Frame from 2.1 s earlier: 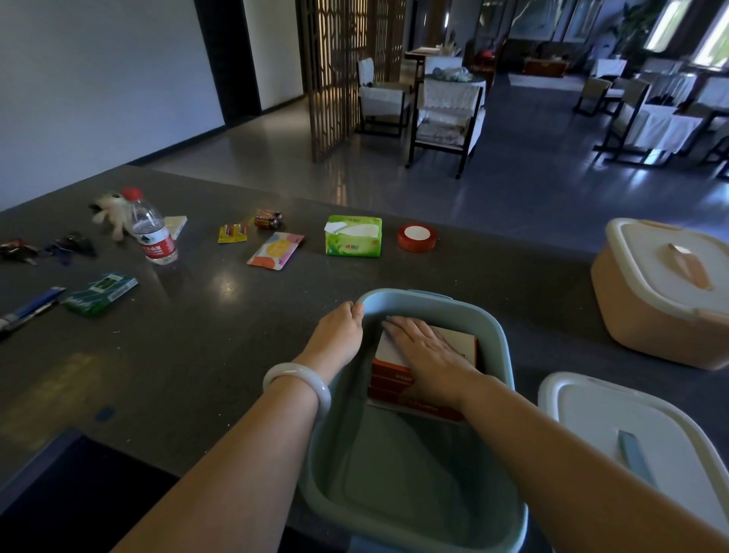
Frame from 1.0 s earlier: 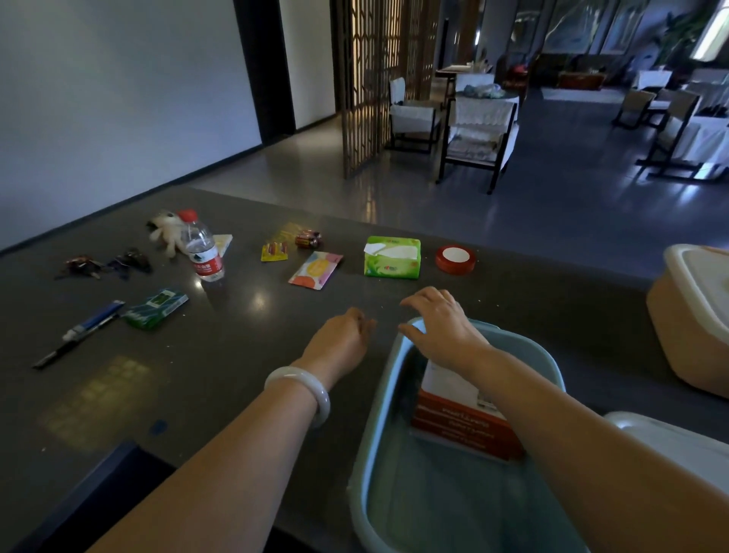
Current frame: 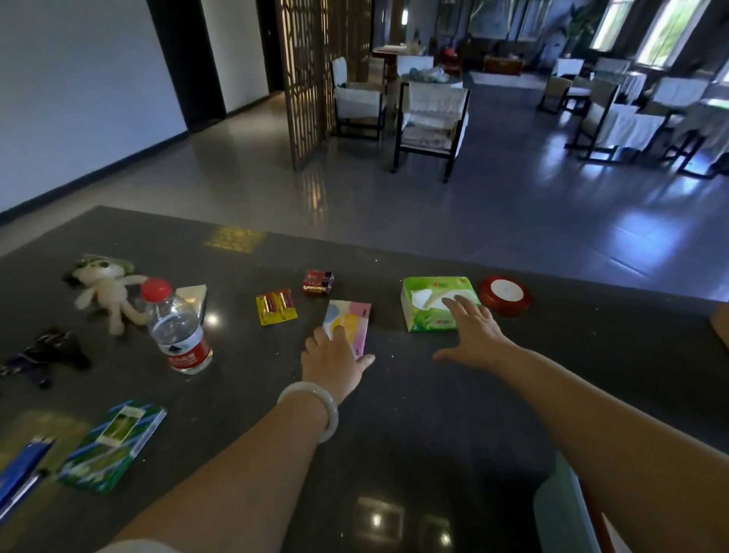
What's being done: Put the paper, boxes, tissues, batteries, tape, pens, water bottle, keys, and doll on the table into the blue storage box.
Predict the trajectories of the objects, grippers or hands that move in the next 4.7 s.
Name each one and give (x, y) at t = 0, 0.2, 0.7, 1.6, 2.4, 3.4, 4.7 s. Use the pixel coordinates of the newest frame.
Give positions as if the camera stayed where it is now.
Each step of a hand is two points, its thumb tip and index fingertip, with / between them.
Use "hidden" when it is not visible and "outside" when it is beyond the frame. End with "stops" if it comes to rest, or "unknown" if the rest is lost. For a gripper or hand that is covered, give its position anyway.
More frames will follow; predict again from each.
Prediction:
green tissue pack: (439, 303) (439, 303) (438, 310) (445, 401) outside outside outside
pink and yellow flat packet: (346, 327) (347, 322) (361, 325) (350, 401) (605, 458) (633, 527) outside
left hand: (374, 353)/(339, 328) (377, 336)/(339, 318) (372, 346)/(357, 314) (356, 437)/(338, 377) (646, 526)/(581, 420) outside/(610, 495) outside
right hand: (431, 356)/(446, 293) (433, 340)/(443, 268) (432, 341)/(434, 281) (428, 426)/(446, 358) outside outside outside

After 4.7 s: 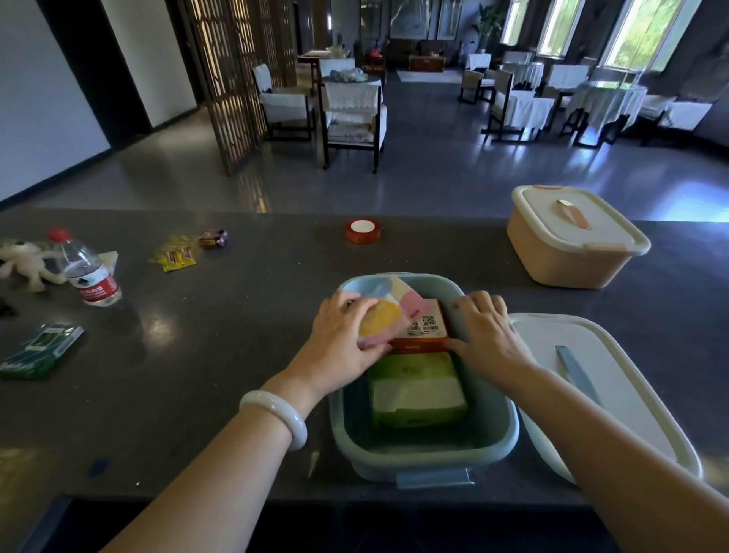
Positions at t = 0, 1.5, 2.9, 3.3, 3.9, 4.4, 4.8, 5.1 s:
pink and yellow flat packet: (383, 312) (422, 378) (415, 378) (406, 384) (406, 384) (406, 384) hidden hidden
left hand: (390, 345)/(381, 297) (407, 410)/(426, 365) (413, 360)/(372, 322) (408, 348)/(368, 308) (294, 332)/(279, 302) (176, 350)/(153, 316) (94, 343)/(75, 312) (44, 368)/(16, 338)
right hand: (442, 338)/(451, 306) (448, 340)/(463, 300) (445, 342)/(460, 301) (446, 339)/(462, 302) (346, 310)/(349, 281) (218, 326)/(220, 291) (128, 314)/(137, 284) (78, 344)/(77, 308)

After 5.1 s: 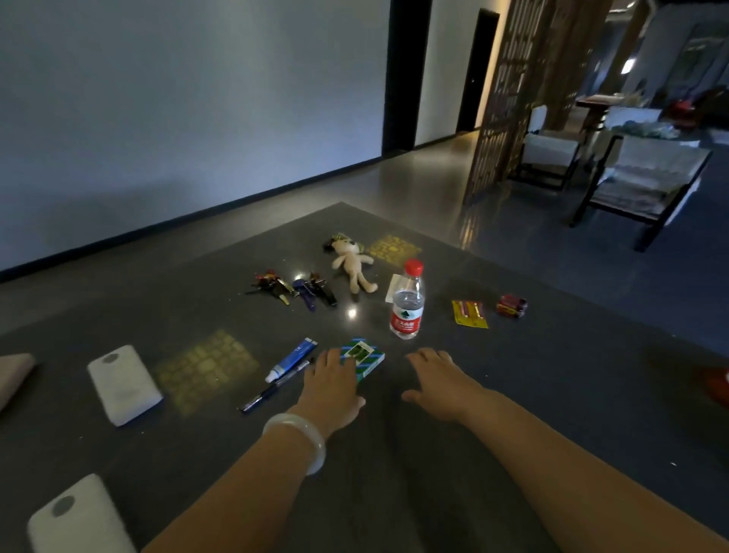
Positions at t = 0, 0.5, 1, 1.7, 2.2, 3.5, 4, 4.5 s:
green and blue striped box: (359, 359) (352, 367) (409, 360) (452, 344) (441, 367) (501, 419) outside outside
small cream box: (395, 288) (395, 288) (395, 288) (401, 290) (375, 325) (426, 389) (727, 508) outside
left hand: (365, 396)/(353, 351) (344, 377)/(328, 337) (365, 345)/(354, 315) (386, 309)/(399, 291) (360, 356)/(371, 328) (437, 415)/(417, 367) outside outside
right hand: (402, 393)/(406, 349) (368, 384)/(344, 333) (397, 376)/(418, 344) (436, 352)/(465, 333) (425, 378)/(457, 355) (482, 438)/(521, 405) outside outside

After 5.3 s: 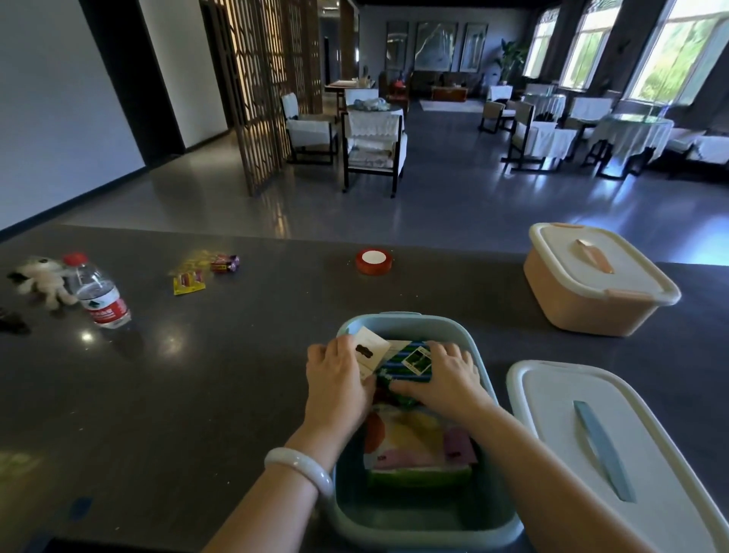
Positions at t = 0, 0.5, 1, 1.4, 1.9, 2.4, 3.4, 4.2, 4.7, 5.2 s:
green and blue striped box: (410, 364) (419, 369) (428, 362) (428, 360) (427, 359) (424, 360) (424, 359) (424, 351) stops
small cream box: (367, 352) (373, 353) (386, 358) (384, 359) (387, 363) (385, 365) (386, 357) stops
left hand: (376, 369)/(354, 334) (378, 370)/(360, 336) (400, 360)/(373, 343) (386, 365)/(368, 339) (414, 377)/(372, 342) (376, 380)/(378, 346) (380, 372)/(383, 344) (262, 358)/(241, 330) (192, 322)/(178, 301) (189, 292)/(176, 279)
right hand: (391, 379)/(429, 334) (417, 405)/(421, 344) (428, 386)/(425, 345) (437, 384)/(426, 344) (435, 381)/(425, 342) (431, 384)/(423, 343) (429, 384)/(423, 341) (284, 345)/(281, 313) (219, 318)/(229, 293) (209, 292)/(227, 266)

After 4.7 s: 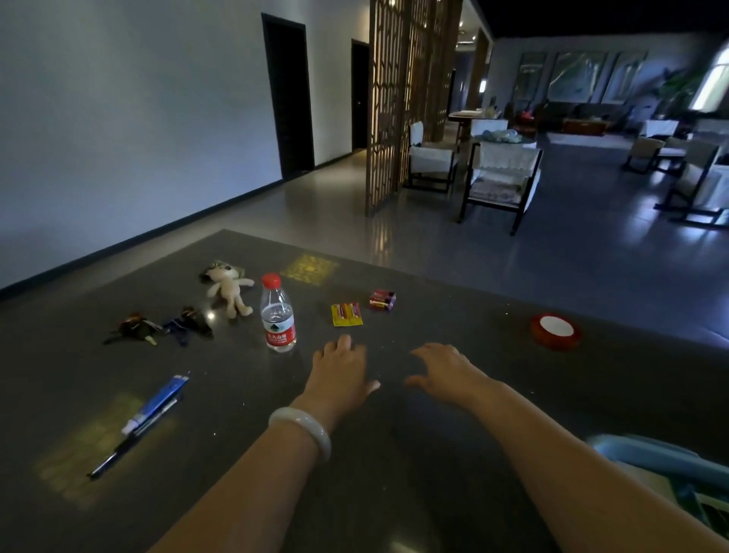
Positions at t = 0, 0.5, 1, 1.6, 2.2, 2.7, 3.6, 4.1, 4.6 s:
yellow battery card: (346, 314) (346, 314) (351, 315) (378, 375) (488, 403) outside outside outside outside
red battery pack: (382, 300) (382, 300) (380, 301) (410, 370) (549, 400) outside outside outside outside
left hand: (378, 380)/(362, 349) (355, 331)/(342, 312) (356, 317)/(347, 300) (386, 381)/(378, 354) (503, 417)/(482, 371) outside outside outside outside
right hand: (403, 380)/(410, 349) (376, 335)/(392, 307) (372, 307)/(384, 285) (395, 379)/(417, 354) (527, 412)/(558, 380) outside outside outside outside

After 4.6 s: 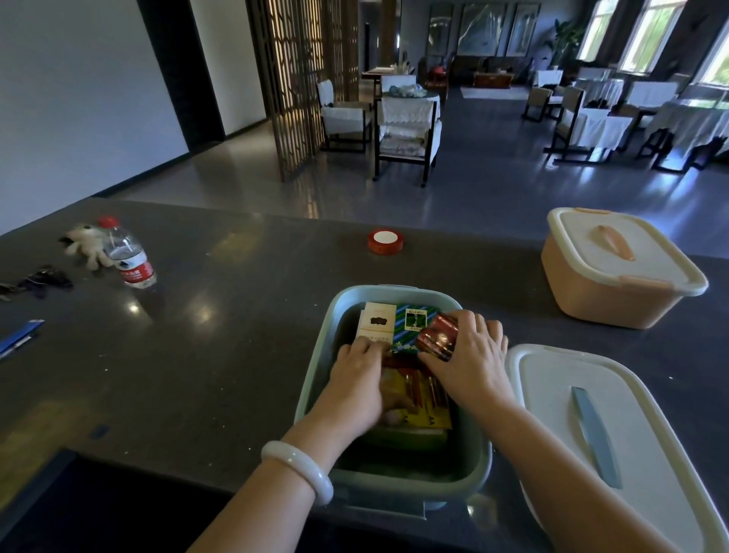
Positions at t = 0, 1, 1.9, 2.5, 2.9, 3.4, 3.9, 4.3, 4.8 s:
red battery pack: (440, 336) (372, 377) (373, 381) stops
red tape roll: (385, 241) (385, 241) (385, 241) (385, 241) (385, 241) (385, 241) (385, 241) (384, 239) (366, 274)
left hand: (402, 396)/(393, 335) (328, 366)/(326, 329) (326, 367)/(323, 330) (327, 369)/(323, 330) (330, 355)/(328, 323) (293, 291)/(294, 278) (315, 290)/(311, 271) (316, 298)/(310, 297) (315, 288)/(311, 271)
right hand: (419, 347)/(449, 312) (357, 403)/(365, 345) (362, 398)/(375, 346) (358, 395)/(372, 346) (355, 360)/(368, 331) (317, 270)/(325, 259) (348, 246)/(365, 241) (358, 239)/(391, 219) (341, 276)/(367, 253)

